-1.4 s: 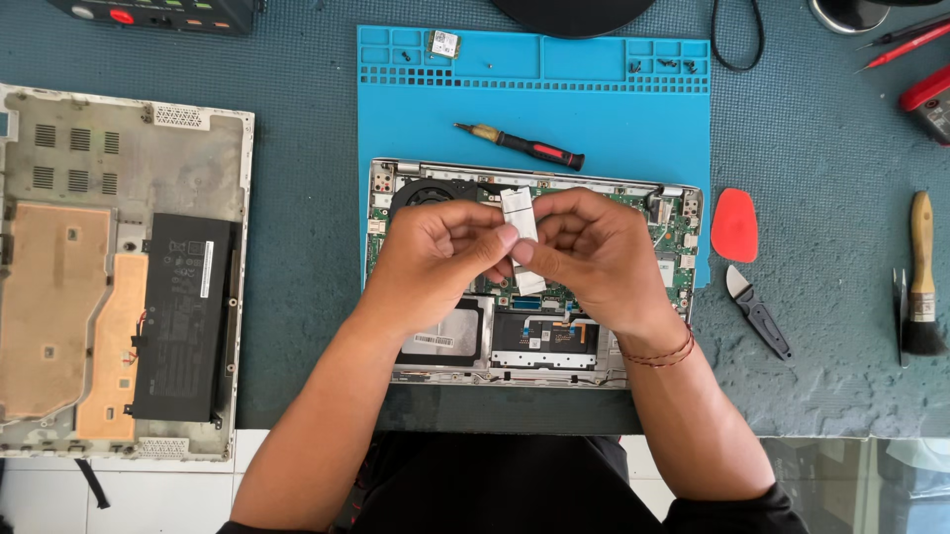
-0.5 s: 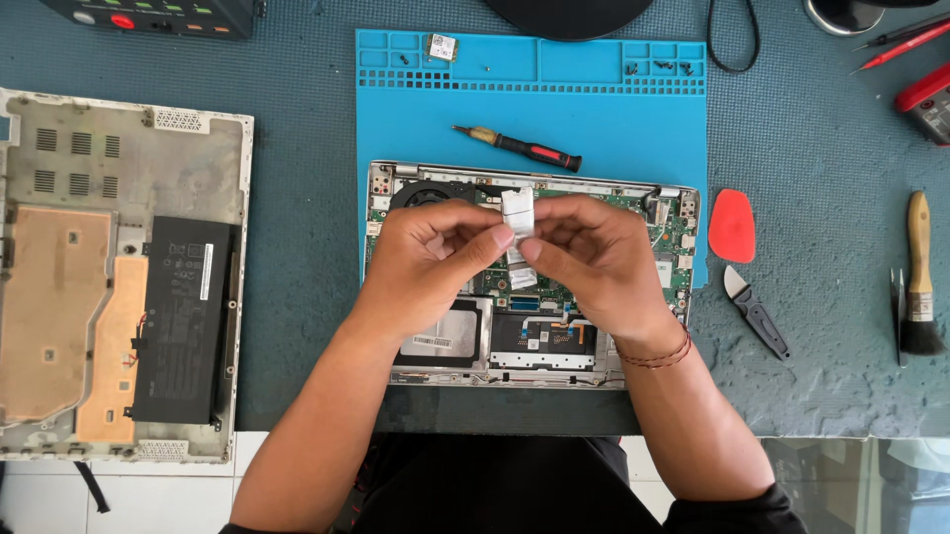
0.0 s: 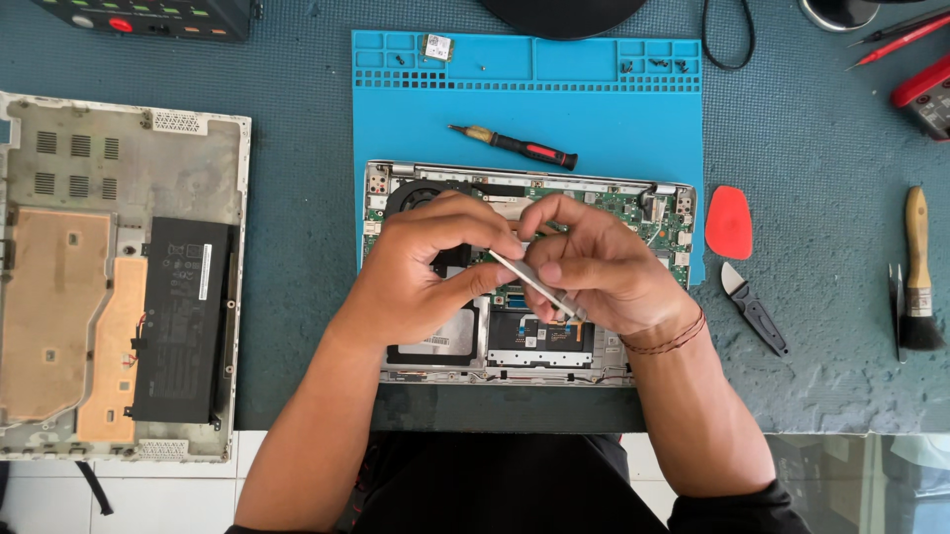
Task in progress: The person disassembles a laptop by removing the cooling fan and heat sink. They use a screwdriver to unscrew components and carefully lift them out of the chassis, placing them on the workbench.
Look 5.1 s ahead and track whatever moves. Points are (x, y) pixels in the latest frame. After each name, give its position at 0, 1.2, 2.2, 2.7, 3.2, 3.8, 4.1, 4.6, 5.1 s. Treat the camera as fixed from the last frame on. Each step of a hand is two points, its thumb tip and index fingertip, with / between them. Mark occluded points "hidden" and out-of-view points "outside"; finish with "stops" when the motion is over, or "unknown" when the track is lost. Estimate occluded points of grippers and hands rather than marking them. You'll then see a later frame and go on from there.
silver foil-wrapped SSD: (534, 283) (535, 234) (540, 245) (518, 209) (501, 214) (512, 102) (515, 60) (506, 61) (516, 70)
left hand: (515, 269)/(520, 253) (538, 285)/(541, 271) (540, 274)/(546, 250) (521, 257)/(511, 219) (509, 240)/(504, 233) (481, 213)/(476, 176) (472, 211)/(487, 187) (480, 214)/(495, 199) (480, 215)/(494, 196)
right hand: (543, 273)/(527, 238) (534, 230)/(537, 229) (541, 256)/(545, 254) (533, 225)/(551, 234) (504, 235)/(515, 233) (517, 116)/(509, 93) (522, 60)/(514, 55) (518, 54)/(509, 57) (540, 47)/(529, 50)

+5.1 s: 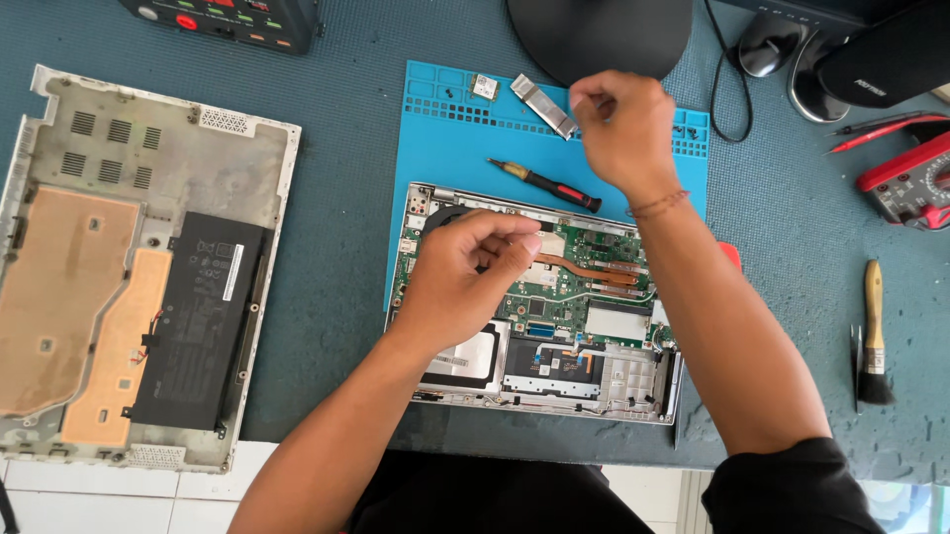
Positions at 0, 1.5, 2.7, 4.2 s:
left hand: (532, 245)/(541, 229) (415, 325)/(394, 289) (419, 291)/(406, 264) (424, 309)/(416, 280)
right hand: (580, 100)/(570, 101) (692, 340)/(699, 353) (683, 330)/(688, 339) (681, 326)/(691, 336)

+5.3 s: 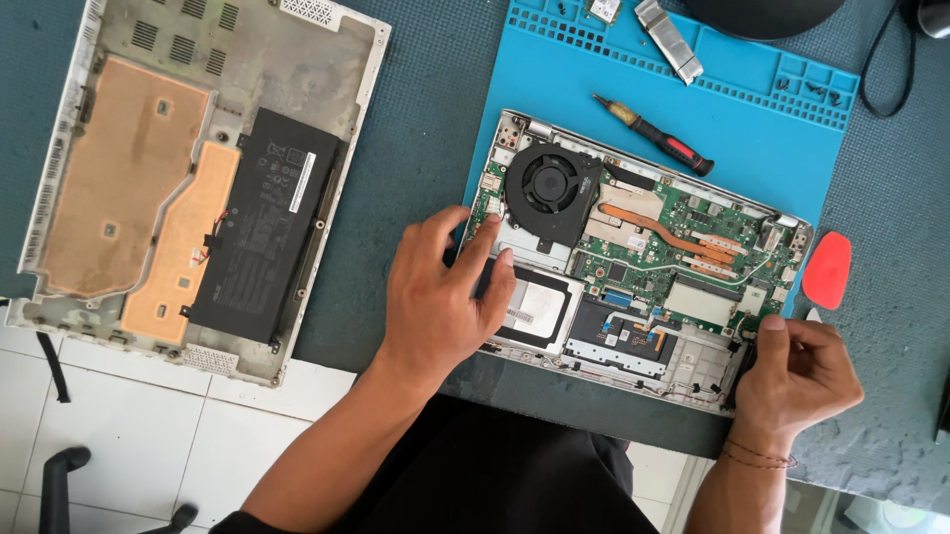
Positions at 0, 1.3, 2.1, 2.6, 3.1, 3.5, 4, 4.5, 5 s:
black and red screwdriver: (655, 135) (655, 135) (655, 135) (655, 135) (655, 135) (655, 135) (655, 131) (608, 143) (630, 132)
left hand: (507, 255)/(497, 223) (519, 250)/(506, 213) (542, 282)/(537, 261) (692, 408)/(683, 388) (738, 446)/(725, 428) (684, 392)/(669, 376) (555, 210)/(552, 202) (552, 83)/(543, 2) (538, 138)/(563, 123)
right hand: (773, 313)/(775, 326) (781, 319)/(781, 330) (809, 351)/(825, 345) (791, 400)/(792, 385) (800, 413)/(797, 402) (750, 327)/(753, 306) (677, 137)/(681, 122) (605, 149)/(614, 128) (635, 122)/(678, 93)

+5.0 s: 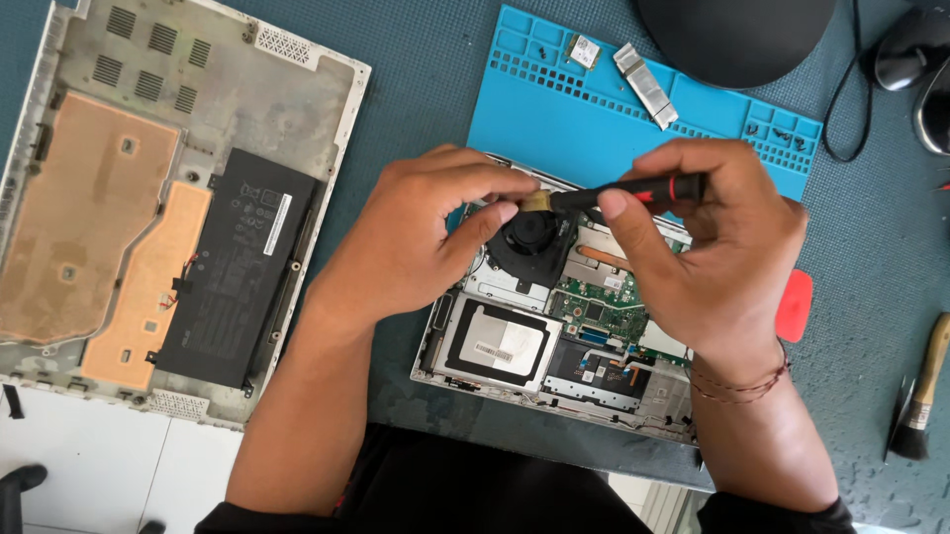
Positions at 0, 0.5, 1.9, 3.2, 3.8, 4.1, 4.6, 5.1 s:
black and red screwdriver: (601, 196) (558, 207) (479, 220) (498, 212) (499, 217) (508, 205) (493, 223) (497, 216)
left hand: (511, 203)/(535, 187) (502, 220)/(523, 210) (447, 197)/(483, 193) (454, 204)/(478, 211) (450, 207)/(465, 197) (464, 223)/(464, 188) (466, 220)/(468, 201) (466, 220)/(476, 207)
right hand: (606, 190)/(647, 166) (559, 198)/(583, 186) (523, 209)/(529, 252) (480, 216)/(516, 199) (502, 213)/(503, 216) (503, 200)/(529, 183) (495, 215)/(487, 215) (502, 226)/(482, 206)

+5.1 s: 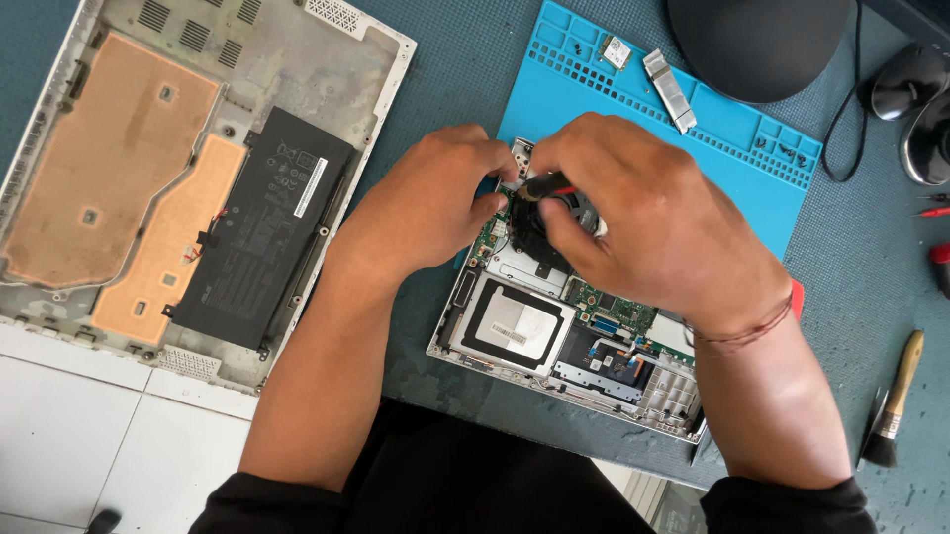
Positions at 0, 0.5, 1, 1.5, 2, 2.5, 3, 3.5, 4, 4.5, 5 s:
black and red screwdriver: (552, 182) (568, 176) (559, 182) (576, 176) (687, 248) (705, 269) (712, 267) (702, 267) (695, 276) (676, 288) (624, 273)
tiny black screw: hidden hidden hidden hidden (600, 228) (636, 248) (641, 240) hidden hidden hidden hidden
left hand: (497, 199)/(508, 187) (498, 198)/(511, 188) (497, 198)/(510, 191) (499, 197)/(510, 187) (599, 247)/(600, 231) (645, 254)/(648, 244) (641, 243)/(642, 236) (664, 240)/(671, 245) (666, 260)/(674, 256) (649, 264)/(649, 266) (575, 222)/(578, 234)
right hand: (552, 194)/(537, 173) (551, 173)/(564, 161) (568, 189)/(548, 172) (588, 155)/(601, 167) (733, 244)/(730, 247) (741, 283)/(751, 281) (734, 288)/(756, 288) (727, 278)/(733, 276) (718, 278)/(725, 277) (704, 284)/(708, 286) (621, 254)/(638, 260)

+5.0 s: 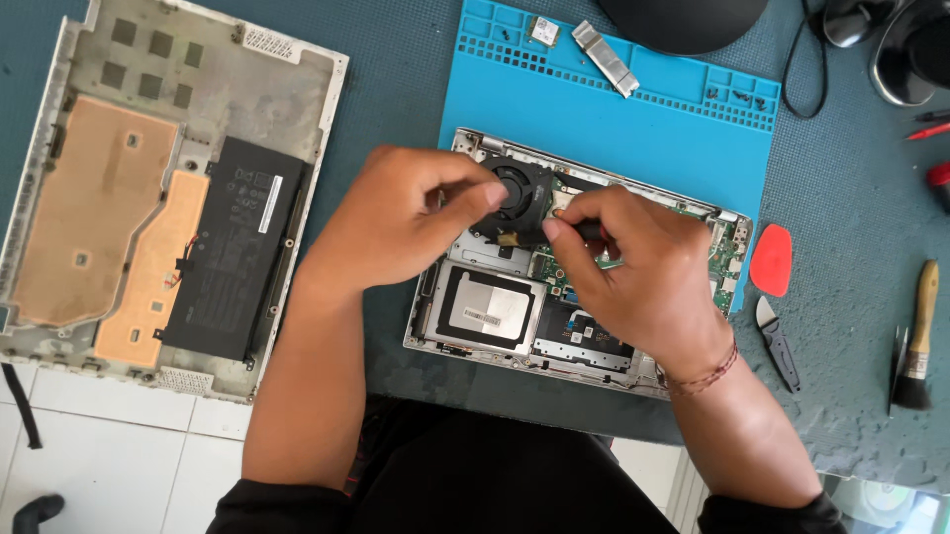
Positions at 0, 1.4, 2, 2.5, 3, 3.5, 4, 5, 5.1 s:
black and red screwdriver: (555, 234) (495, 227) (505, 229) (503, 233) (518, 223) (501, 226) (515, 224) (502, 229) (505, 225)
left hand: (492, 191)/(502, 204) (468, 225)/(467, 205) stops
right hand: (549, 217)/(566, 220) (489, 214)/(507, 212) (502, 227)/(513, 228) (517, 236)/(501, 228) (510, 212)/(530, 203) (481, 232)/(512, 207) (500, 210)/(526, 199) (526, 233)/(504, 222) (488, 230)/(514, 205)

